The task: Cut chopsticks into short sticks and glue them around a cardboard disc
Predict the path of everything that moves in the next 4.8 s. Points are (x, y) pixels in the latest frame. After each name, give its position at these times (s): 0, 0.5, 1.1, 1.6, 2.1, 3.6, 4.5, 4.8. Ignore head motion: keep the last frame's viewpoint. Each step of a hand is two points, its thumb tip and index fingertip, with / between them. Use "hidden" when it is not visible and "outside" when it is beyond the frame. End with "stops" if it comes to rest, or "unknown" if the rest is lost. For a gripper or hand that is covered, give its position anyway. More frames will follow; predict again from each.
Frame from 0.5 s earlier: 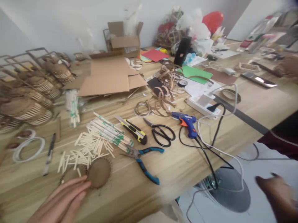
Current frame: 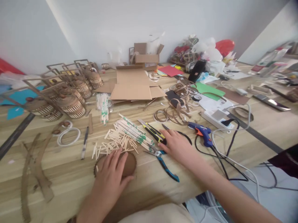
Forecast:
blue-handled pliers: (161, 158) (161, 158) (154, 122) (151, 120) stops
black scissors: (179, 135) (175, 138) (175, 138) (177, 141) (185, 134) stops
yellow and black utility knife: (154, 133) (158, 125) (158, 125) (158, 125) (158, 125) (158, 125) hidden hidden
blue hot glue gun: (203, 133) (203, 133) (203, 133) (203, 133) (202, 131) (164, 141) (159, 128) (159, 128)
round cardboard disc with rim: (128, 164) (128, 164) (128, 164) (128, 164) (128, 164) (106, 168) (131, 158) (131, 158)
left hand: (128, 172)/(126, 156) (122, 174)/(120, 160) (122, 178)/(119, 163) (127, 170)/(126, 154) (126, 172)/(131, 155) (110, 173)/(105, 153) (137, 162)/(129, 144) (139, 163)/(129, 142)
right hand: (163, 143)/(162, 134) (171, 156)/(164, 153) (163, 120)/(161, 119) (185, 149)/(181, 144) (202, 136)/(206, 139) (160, 153)/(160, 152) (155, 139)/(151, 134) (155, 139)/(152, 134)

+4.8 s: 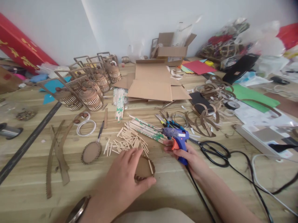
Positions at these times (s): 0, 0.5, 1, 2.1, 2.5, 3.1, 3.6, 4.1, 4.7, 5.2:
blue hot glue gun: (179, 138) (177, 139) (180, 137) (186, 135) (183, 134) (181, 136) (179, 137) (178, 137) (166, 146) (172, 142)
round cardboard disc with rim: (144, 169) (149, 165) (150, 167) (150, 167) (150, 167) (158, 172) (156, 171) (156, 171) (163, 171) (164, 163)
bundle of wrapped chopsticks: (146, 129) (146, 129) (156, 133) (119, 100) (113, 108) stops
short wooden stick: (151, 167) (151, 167) (151, 167) (151, 167) (150, 157) (148, 146) (147, 138) (148, 137) hidden hidden
short wooden stick: hidden (141, 168) (141, 168) (141, 168) (141, 168) (141, 168) (141, 168) (155, 169) (160, 165) hidden
left hand: (150, 174)/(143, 148) (154, 172)/(145, 147) (145, 133)/(149, 131) (114, 97)/(124, 99) (156, 162)/(151, 164) (158, 163)/(154, 164) (148, 146)/(145, 147) (151, 170)/(148, 173) (154, 166)/(153, 168) (135, 148)/(134, 151)
right hand: (173, 149)/(169, 142) (171, 150)/(168, 145) (174, 148)/(171, 144) (180, 143)/(178, 141) (176, 144)/(175, 143) (175, 145)/(174, 144) (174, 147)/(173, 146) (173, 148)/(173, 146) (165, 158)/(164, 150) (169, 152)/(171, 151)

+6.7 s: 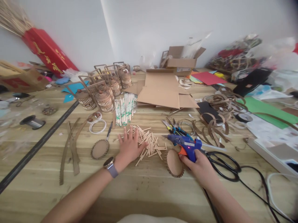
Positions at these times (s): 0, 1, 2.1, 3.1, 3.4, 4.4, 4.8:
blue hot glue gun: (187, 144) (192, 141) (192, 142) (191, 146) (196, 148) (193, 158) (186, 172)
round cardboard disc with rim: (175, 163) (179, 156) (172, 172) (156, 171) (155, 171) (145, 163) (139, 157)
left hand: (148, 143)/(138, 128) (169, 170)/(171, 154) (174, 185)/(172, 158) (155, 179)/(161, 156) (152, 180)/(164, 160) (147, 169)/(148, 149) (144, 161)/(141, 144)
right hand: (180, 153)/(185, 156) (184, 150)/(188, 151) (182, 151)/(187, 152) (184, 152)/(182, 146) (191, 152)/(187, 154) (186, 165)/(182, 163) (176, 179)/(173, 179)

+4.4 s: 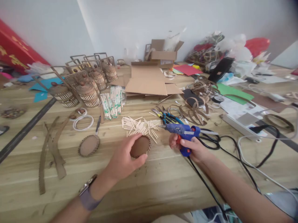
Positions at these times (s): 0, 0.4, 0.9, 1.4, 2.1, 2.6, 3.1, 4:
blue hot glue gun: (184, 133) (179, 147) (176, 150) (175, 150) (175, 150) (175, 150) (175, 151) (183, 144)
round cardboard disc with rim: (140, 147) (134, 142) (134, 143) (135, 143) (135, 143) (135, 144) (135, 144) (144, 156)
left hand: (143, 154)/(142, 135) (139, 146)/(134, 131) (142, 149)/(134, 132) (143, 151)/(135, 133) (143, 151)/(135, 133) (143, 151)/(136, 134) (143, 151)/(136, 133) (150, 171)/(148, 145)
right hand: (179, 140)/(175, 140) (172, 154)/(169, 157) (167, 159)/(168, 160) (168, 158)/(171, 163) (167, 159)/(163, 158) (168, 159)/(160, 155) (167, 159)/(161, 155) (176, 145)/(180, 154)

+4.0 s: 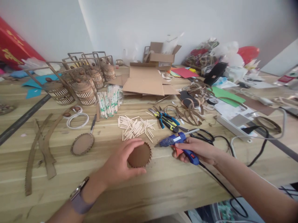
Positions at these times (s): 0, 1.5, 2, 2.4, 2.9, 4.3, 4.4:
short wooden stick: hidden (147, 156) (146, 161) (146, 162) (145, 162) (142, 163) (142, 163)
left hand: (145, 170)/(144, 143) (142, 170)/(145, 145) (142, 169)/(145, 145) (142, 169)/(145, 145) (143, 169)/(146, 146) (143, 166)/(149, 146) (142, 163)/(147, 143)
right hand: (172, 144)/(176, 153) (148, 157)/(147, 158) (148, 163)/(146, 166) (147, 164)/(145, 167) (145, 163)/(145, 168) unknown

